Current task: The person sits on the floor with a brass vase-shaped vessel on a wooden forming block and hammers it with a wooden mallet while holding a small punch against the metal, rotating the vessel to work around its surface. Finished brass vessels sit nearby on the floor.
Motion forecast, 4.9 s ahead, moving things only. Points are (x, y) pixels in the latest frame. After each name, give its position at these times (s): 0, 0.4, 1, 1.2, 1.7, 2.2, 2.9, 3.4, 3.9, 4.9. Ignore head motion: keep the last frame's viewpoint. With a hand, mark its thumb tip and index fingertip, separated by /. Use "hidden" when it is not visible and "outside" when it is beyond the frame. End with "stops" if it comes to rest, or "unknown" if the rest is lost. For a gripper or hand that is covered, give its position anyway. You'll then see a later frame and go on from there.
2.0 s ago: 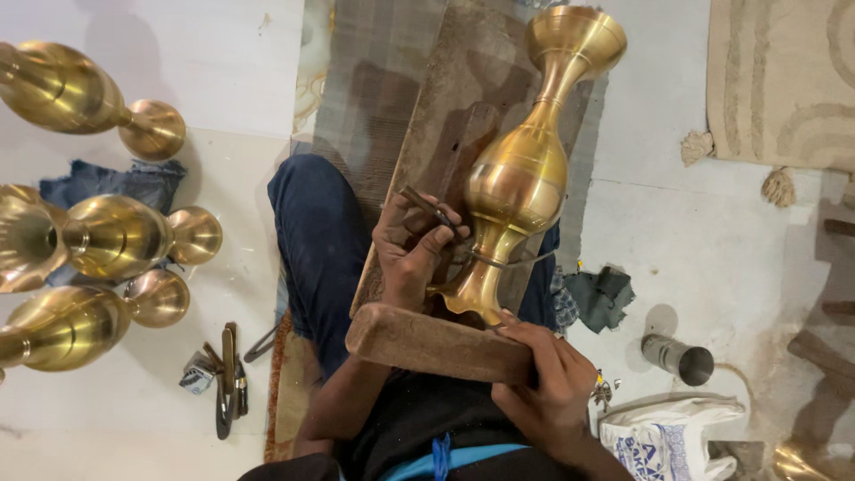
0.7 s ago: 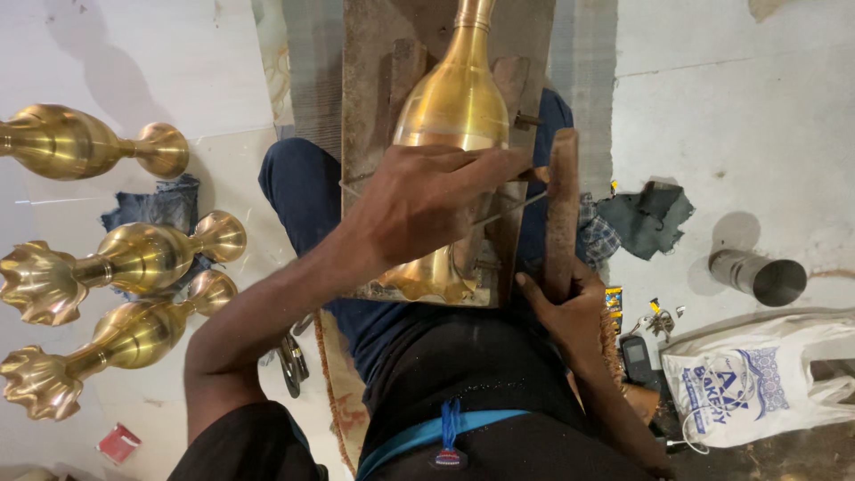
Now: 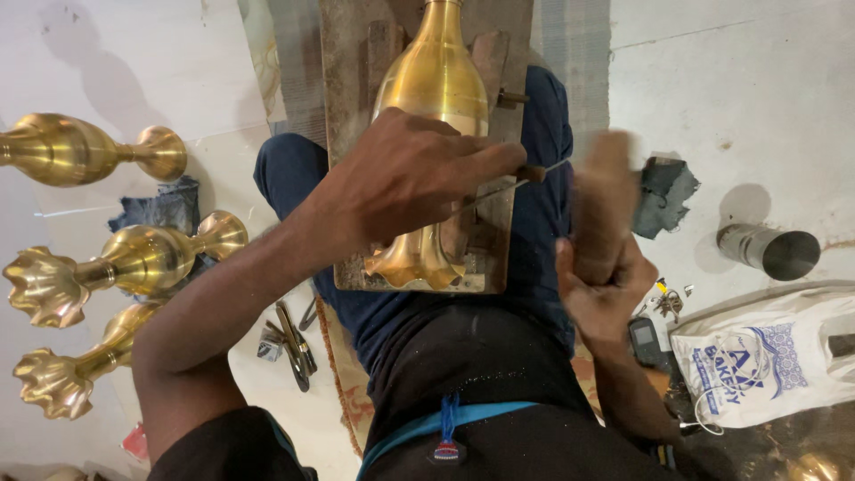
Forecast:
wooden mallet: (603, 211) (575, 196) (591, 200) (603, 185) (587, 159) (508, 146) (565, 181) (656, 201) (563, 143) (565, 164)
small metal punch: (510, 174) (510, 145) (513, 158) (512, 158) (488, 150) (486, 151) (482, 153) (477, 162) (447, 147) (446, 166)
left hand: (483, 172)/(510, 154) (453, 146)/(528, 128) (464, 146)/(537, 140) (464, 160)/(530, 136) (468, 163)/(497, 135) (437, 187)/(428, 158) (437, 145)/(497, 127) (441, 144)/(498, 149) (431, 189)/(457, 129) (401, 173)/(449, 157)
right hand: (561, 245)/(573, 248) (529, 263)/(543, 253) (557, 240)/(567, 241) (557, 237)/(569, 232) (586, 236)/(597, 221) (610, 213)/(617, 168) (532, 250)/(548, 240) (553, 232)/(575, 253) (571, 206)/(588, 191) (541, 198)/(556, 187)

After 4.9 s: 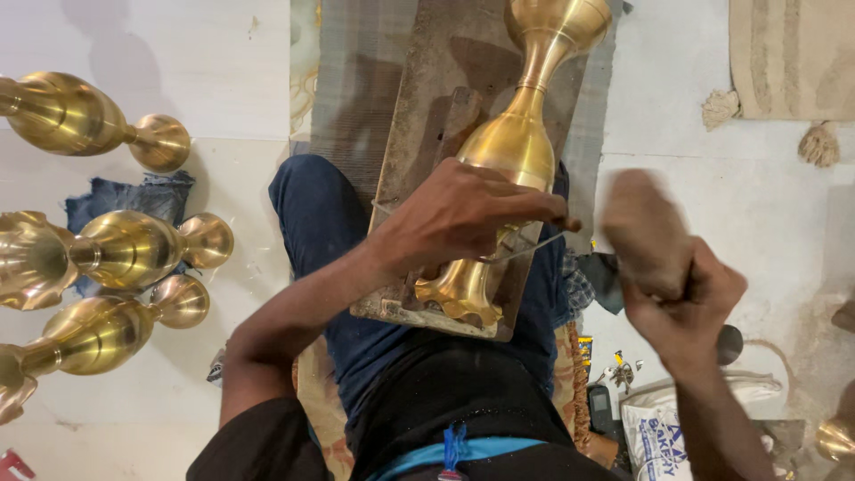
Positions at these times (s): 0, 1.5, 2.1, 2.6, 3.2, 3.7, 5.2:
wooden mallet: (648, 237) (577, 184) (587, 167) (664, 225) (611, 220) (610, 129) (592, 206)
small metal punch: (548, 219) hidden (490, 193) (528, 201) (517, 203) (482, 186) (488, 198)
left hand: (497, 216)/(557, 212) (482, 214)/(512, 178) (464, 209)/(496, 182) (487, 199)/(547, 187) (477, 200)/(541, 186) (464, 200)/(485, 169) (464, 204)/(508, 185)
right hand: (620, 260)/(637, 253) (663, 252)/(679, 224) (626, 241)/(650, 216) (599, 284)/(615, 278) (616, 272)/(636, 274) (625, 233)/(660, 216) (612, 256)/(632, 244)

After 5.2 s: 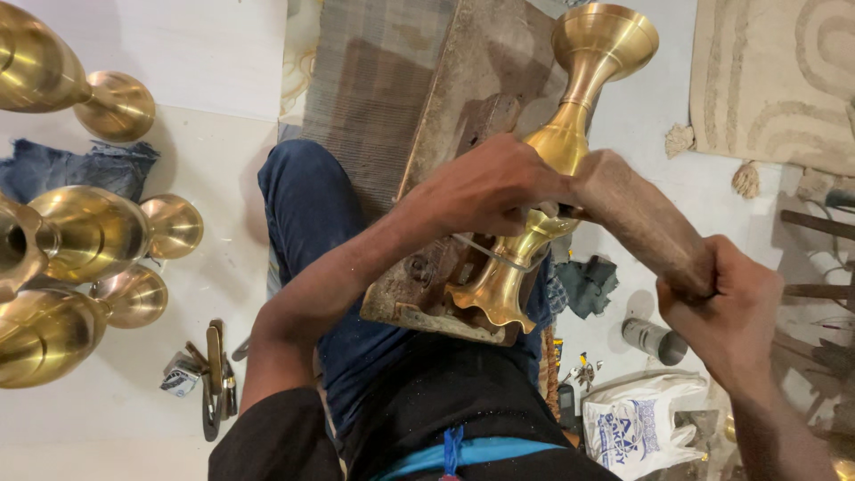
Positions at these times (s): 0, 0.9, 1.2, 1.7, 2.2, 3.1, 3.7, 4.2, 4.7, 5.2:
wooden mallet: (644, 224) (583, 170) (495, 303) (555, 321) (611, 269) (666, 286) (621, 278) (618, 276) (682, 290) (654, 248)
small metal punch: (564, 211) (491, 213) (426, 204) (503, 236) (577, 228) (662, 241) (650, 238) (652, 243) (649, 241) (650, 224)
left hand: (530, 213)/(595, 201) (511, 193)/(515, 180) (440, 216)/(422, 198) (514, 259)/(502, 223) (584, 250)/(578, 211) (631, 240)/(677, 230) (607, 226)/(674, 226) (611, 226)/(672, 237) (603, 233)/(670, 231) (627, 242)/(675, 223)
right hand: (661, 272)/(682, 263) (704, 242)/(709, 214) (541, 352)/(547, 308) (538, 344)/(558, 335) (552, 336)/(556, 325) (614, 326)/(630, 319) (596, 324)/(605, 317) (579, 326)/(590, 319) (617, 318)/(627, 317) (665, 317)/(675, 300)

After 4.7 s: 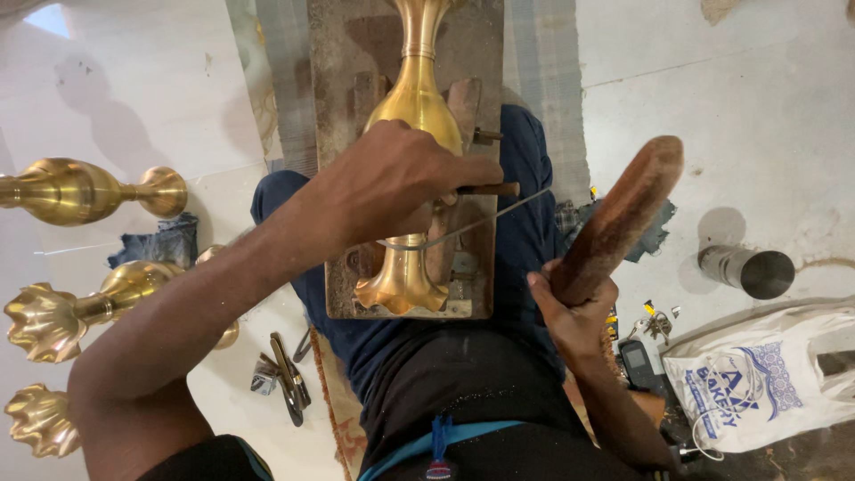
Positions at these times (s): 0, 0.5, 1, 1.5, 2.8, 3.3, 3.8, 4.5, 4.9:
wooden mallet: (616, 222) (528, 188) (487, 193) (539, 209) (613, 195) (483, 164) (545, 142) (544, 221) (534, 204)
small metal punch: (484, 190) (442, 177) (451, 187) (460, 196) (442, 187) (417, 187) (392, 188) (426, 187) (428, 193)
left hand: (429, 196)/(500, 171) (433, 203)/(463, 168) (424, 218)/(419, 193) (424, 203)/(464, 187) (417, 203)/(452, 167) (391, 222)/(383, 183) (379, 208)/(381, 177) (390, 192)/(436, 171) (385, 187)/(434, 171)
right hand: (539, 274)/(551, 270) (560, 266)/(567, 244) (573, 251)/(576, 212) (532, 272)/(549, 263) (538, 255)/(552, 253) (538, 231)/(549, 194) (516, 221)/(533, 213) (496, 290)/(510, 275) (516, 260)/(530, 249)

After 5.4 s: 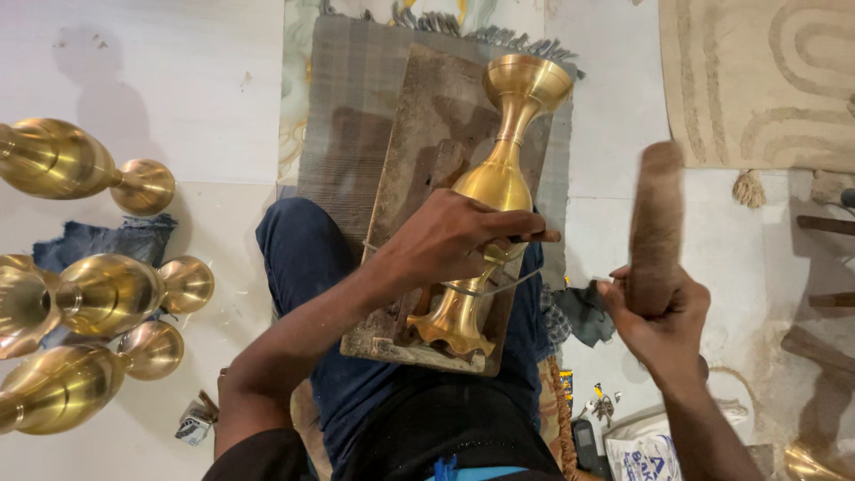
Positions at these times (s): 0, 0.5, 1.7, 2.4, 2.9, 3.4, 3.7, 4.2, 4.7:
wooden mallet: (656, 230) (526, 216) (575, 252) (527, 218) (532, 234) (617, 246) (579, 249) (517, 202) (492, 207)
small metal punch: (530, 237) (477, 241) (500, 235) hidden hidden (502, 236) (491, 235) hidden hidden
left hand: (492, 250)/(535, 229) (472, 245)/(496, 215) (479, 239)/(540, 224) (463, 236)/(478, 226) (457, 251)/(466, 232) (471, 237)/(518, 225) (468, 247)/(503, 218) (450, 231)/(465, 212) (440, 219)/(441, 211)
right hand: (606, 281)/(620, 274) (633, 278)/(643, 246) (600, 308)/(609, 290) (609, 271)/(615, 244) (621, 280)/(625, 248) (594, 304)/(611, 285) (601, 302)/(615, 283) (585, 259)/(603, 234) (612, 258)/(619, 229)

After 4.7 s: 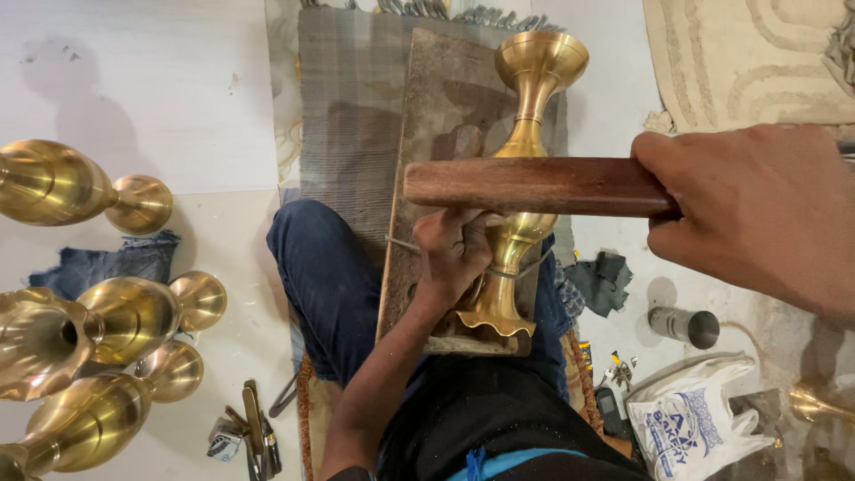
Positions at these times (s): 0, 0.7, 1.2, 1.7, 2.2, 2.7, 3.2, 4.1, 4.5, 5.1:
wooden mallet: (541, 186) (636, 198) (585, 194) (523, 175) (504, 162) (455, 352) (584, 259) (712, 242) (639, 261) (623, 267)
small metal punch: hidden (519, 206) (500, 209) (478, 217) (457, 225) (437, 232) (500, 233) (601, 216) (613, 215) (607, 222)
brass vase with fluted rim: (518, 190) (518, 190) (518, 190) (518, 190) (518, 190) (514, 189) (505, 191) (546, 179) stops
left hand: (487, 204)/(490, 195) (506, 223)/(534, 192) (497, 222)/(518, 202) (480, 212)/(493, 197) (473, 195)/(456, 168) (457, 241)/(439, 221) (521, 253)/(499, 220) (562, 226)/(613, 202) (589, 228)/(634, 202) (592, 210)/(629, 214)
right hand: (674, 223)/(679, 194) (660, 256)/(677, 231) (664, 240)/(673, 210) (639, 224)/(645, 192) (630, 189)/(633, 162) (533, 361)/(531, 323) (534, 327)/(542, 316) (643, 281)/(657, 280) (620, 302)/(628, 297) (615, 304)/(627, 299)

